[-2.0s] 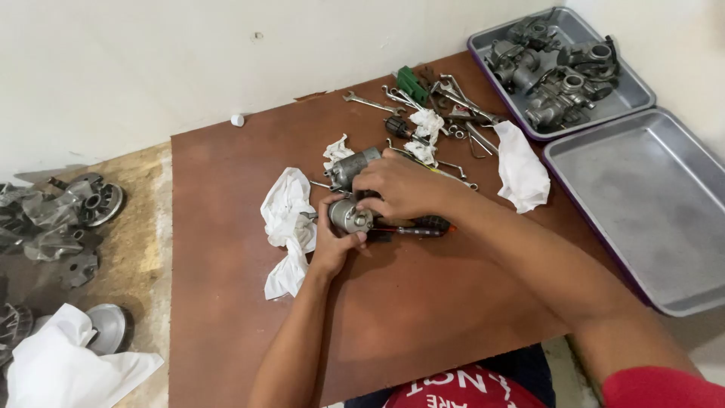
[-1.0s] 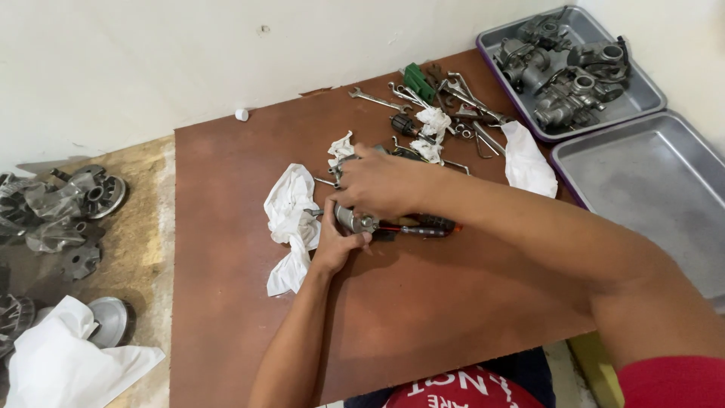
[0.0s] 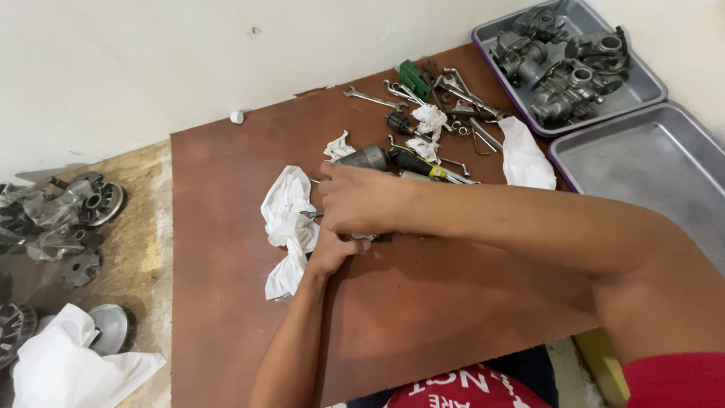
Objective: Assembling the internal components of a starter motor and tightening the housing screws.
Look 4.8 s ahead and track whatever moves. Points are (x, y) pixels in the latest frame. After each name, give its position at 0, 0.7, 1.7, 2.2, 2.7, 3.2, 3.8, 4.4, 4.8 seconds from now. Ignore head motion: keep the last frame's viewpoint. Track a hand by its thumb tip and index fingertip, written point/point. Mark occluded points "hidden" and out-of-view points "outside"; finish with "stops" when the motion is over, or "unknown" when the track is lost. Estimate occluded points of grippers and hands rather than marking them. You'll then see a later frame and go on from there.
small open-end wrench: (367, 212) (375, 207) hidden hidden (416, 204) (424, 220) (421, 218) (418, 216) (411, 214)
cream-colored starter motor: hidden (427, 185) (427, 185) (413, 182) (414, 189) (407, 190) (406, 195) (400, 186) (400, 193)
left hand: (365, 243)/(356, 213) (366, 239)/(347, 199) (377, 247)/(354, 202) (369, 236)/(345, 192) (366, 234)/(347, 192) stops
right hand: (335, 227)/(352, 225) (358, 215)/(358, 206) (377, 215)/(374, 201) (414, 197)/(422, 173) (418, 202)/(416, 177) (416, 205)/(411, 169) (403, 209)/(409, 177) (408, 199)/(406, 168) (417, 203)/(400, 179)

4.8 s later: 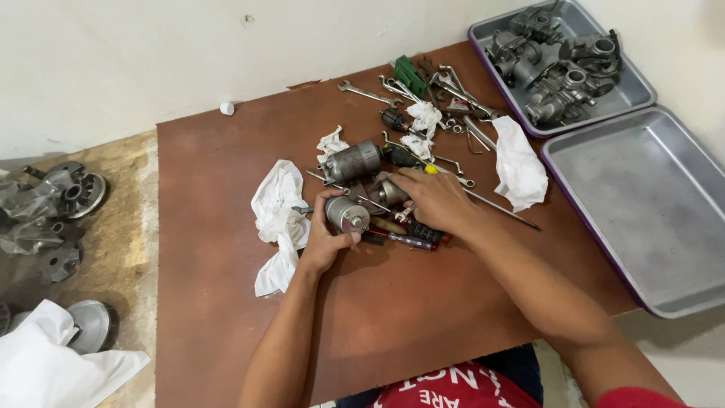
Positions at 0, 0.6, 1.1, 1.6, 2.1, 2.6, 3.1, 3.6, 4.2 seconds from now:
small open-end wrench: (403, 213) (379, 202) (354, 205) (347, 209) (353, 206) (355, 209) (362, 211) (371, 206) (372, 204)
cream-colored starter motor: (393, 192) hidden hidden hidden (424, 205) stops
right hand: (410, 202)/(393, 177) (386, 199)/(385, 189) (358, 206)/(362, 196) (355, 199)/(354, 197) (358, 195)/(361, 198) (360, 206)/(360, 200) (360, 213)/(367, 206) (361, 209)/(362, 207) (410, 192)/(363, 177)

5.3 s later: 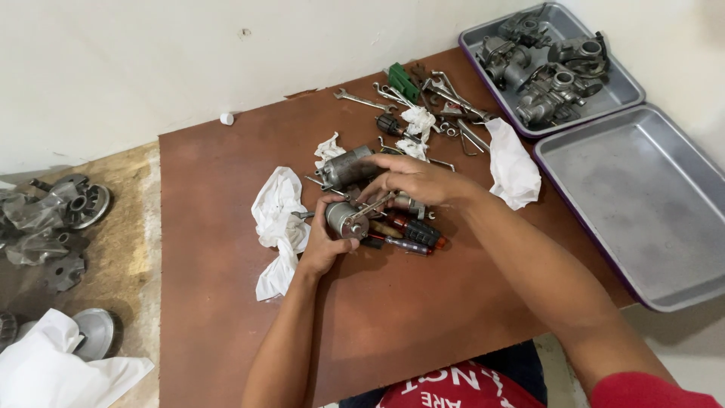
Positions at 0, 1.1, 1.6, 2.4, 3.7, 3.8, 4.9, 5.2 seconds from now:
silver starter motor: (346, 220) (346, 221) (348, 222) (348, 222) (329, 217) (320, 215) (300, 207) (317, 213)
small open-end wrench: (370, 207) (372, 208) (366, 212) (364, 219) (360, 204) (367, 189) (396, 179) (394, 186)
left hand: (360, 245)/(342, 202) (361, 245)/(345, 202) (363, 249)/(347, 204) (364, 251)/(349, 204) (341, 235)/(320, 196) (328, 232)/(308, 194) (298, 218)/(291, 187) (324, 228)/(307, 192)
right hand: (392, 185)/(359, 163) (393, 190)/(356, 174) (378, 205)/(353, 193) (370, 219)/(365, 215) (357, 201)/(354, 195) (363, 195)/(360, 187) (395, 181)/(396, 174) (397, 187)/(396, 182)

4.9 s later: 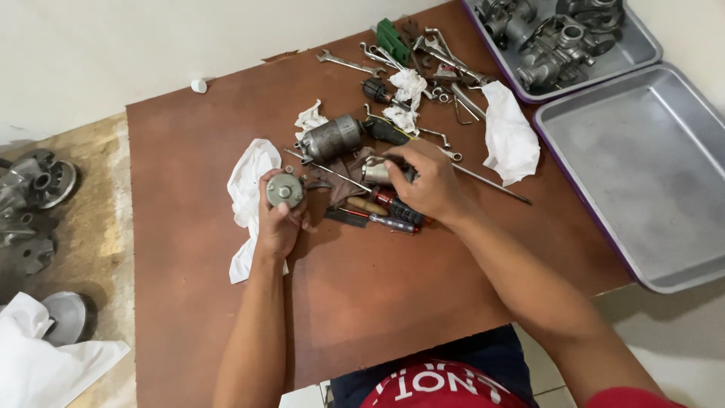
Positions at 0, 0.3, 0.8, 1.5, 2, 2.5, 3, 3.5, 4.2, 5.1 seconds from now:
silver starter motor: (287, 190) (305, 197) (310, 200) (311, 197) (318, 202) (330, 208) (330, 206) (330, 208) (329, 208) (299, 193)
small open-end wrench: (387, 160) (386, 168) (383, 175) (355, 178) (349, 183) (348, 199) hidden hidden hidden (340, 186)
left hand: (284, 203)/(276, 169) (312, 213)/(294, 174) (329, 229)/(309, 184) (328, 227)/(309, 182) (341, 232)/(316, 183) (348, 241)/(328, 188) (351, 235)/(328, 186) (350, 238)/(328, 188) (348, 239)/(327, 188) (302, 206)/(293, 174)
right hand: (387, 161)/(387, 154) (389, 168)/(387, 163) (384, 174)/(382, 170) (357, 178)/(355, 169) (352, 185)/(348, 177) (354, 192)/(354, 190) (345, 190)/(352, 193) (352, 194)/(354, 196) (340, 181)/(359, 191) (342, 185)/(349, 178)

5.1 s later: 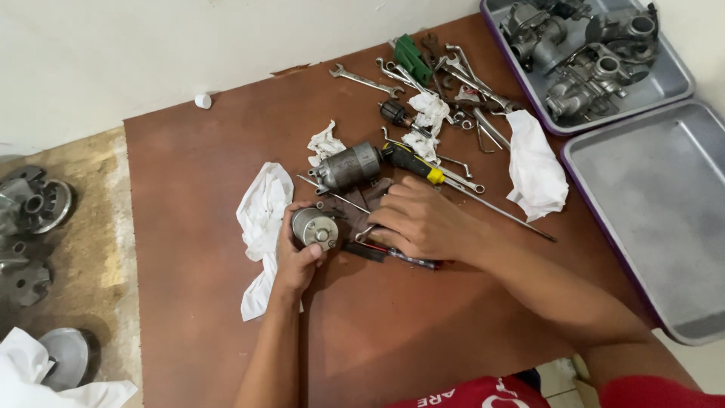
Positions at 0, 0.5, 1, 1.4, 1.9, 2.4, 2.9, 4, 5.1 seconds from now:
silver starter motor: (315, 228) (320, 228) (317, 228) (318, 230) (314, 227) (314, 222) (317, 221) (334, 232) (341, 229)
small open-end wrench: (366, 232) (355, 233) (356, 235) (357, 239) (352, 233) (351, 225) (360, 223) (361, 260) (366, 246)
left hand: (320, 246)/(307, 204) (328, 252)/(315, 204) (326, 243)/(309, 202) (329, 244)/(314, 203) (319, 237)/(303, 201) (327, 234)/(299, 201) (348, 234)/(305, 201) (310, 218)/(311, 199) (344, 228)/(297, 190)
right hand: (369, 233)/(374, 221) (350, 238)/(353, 226) (347, 235)/(358, 235) (349, 237)/(360, 240) (349, 233)/(350, 228) (353, 226)/(361, 220) (356, 227)/(371, 214) (344, 253)/(342, 211) (358, 239)/(357, 204)

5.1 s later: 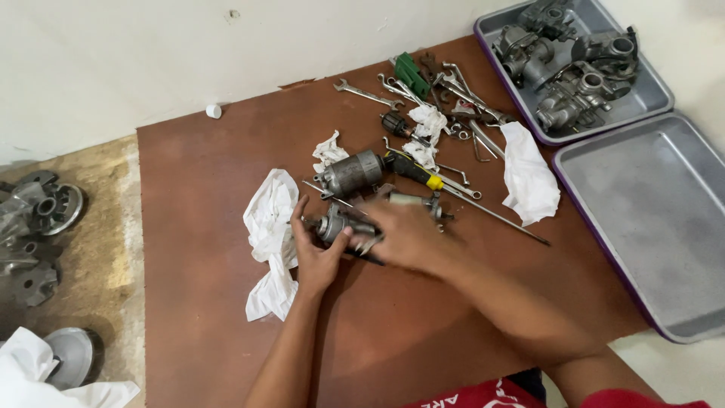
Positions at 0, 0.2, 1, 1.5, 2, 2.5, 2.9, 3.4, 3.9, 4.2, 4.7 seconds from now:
silver starter motor: (343, 228) (342, 229) (340, 230) (341, 230) (340, 229) (355, 237) (352, 237) (349, 236) (345, 232) (353, 228) (353, 228)
small open-end wrench: (366, 246) (427, 156) (407, 148) (405, 148) (422, 147) (396, 250) (398, 258) (403, 224) (396, 227) (396, 270) (395, 266)
dark motor armature: (398, 124) (398, 124) (393, 125) (394, 124) (377, 130) (338, 217) (338, 227) (359, 216) (367, 209) (338, 235) (334, 245)
small crumpled stained tissue: (425, 133) (425, 133) (425, 133) (425, 133) (408, 133) (392, 177) stops
left hand: (344, 229)/(300, 193) (349, 226)/(309, 194) (357, 237)/(317, 192) (356, 237)/(316, 193) (355, 235)/(317, 194) (342, 242)/(323, 196) (346, 242)/(332, 202) (336, 237)/(312, 197) (345, 230)/(320, 200) (350, 253)/(326, 203) (351, 233)/(339, 233)
right hand: (359, 238)/(358, 206) (417, 161)/(424, 149) (418, 152)/(428, 149) (415, 152)/(419, 153) (411, 149)/(408, 151) (376, 220)/(375, 214) (379, 229)/(377, 224) (394, 217)/(386, 219) (397, 213)/(390, 219) (379, 239)/(378, 232) (377, 245)/(373, 246)

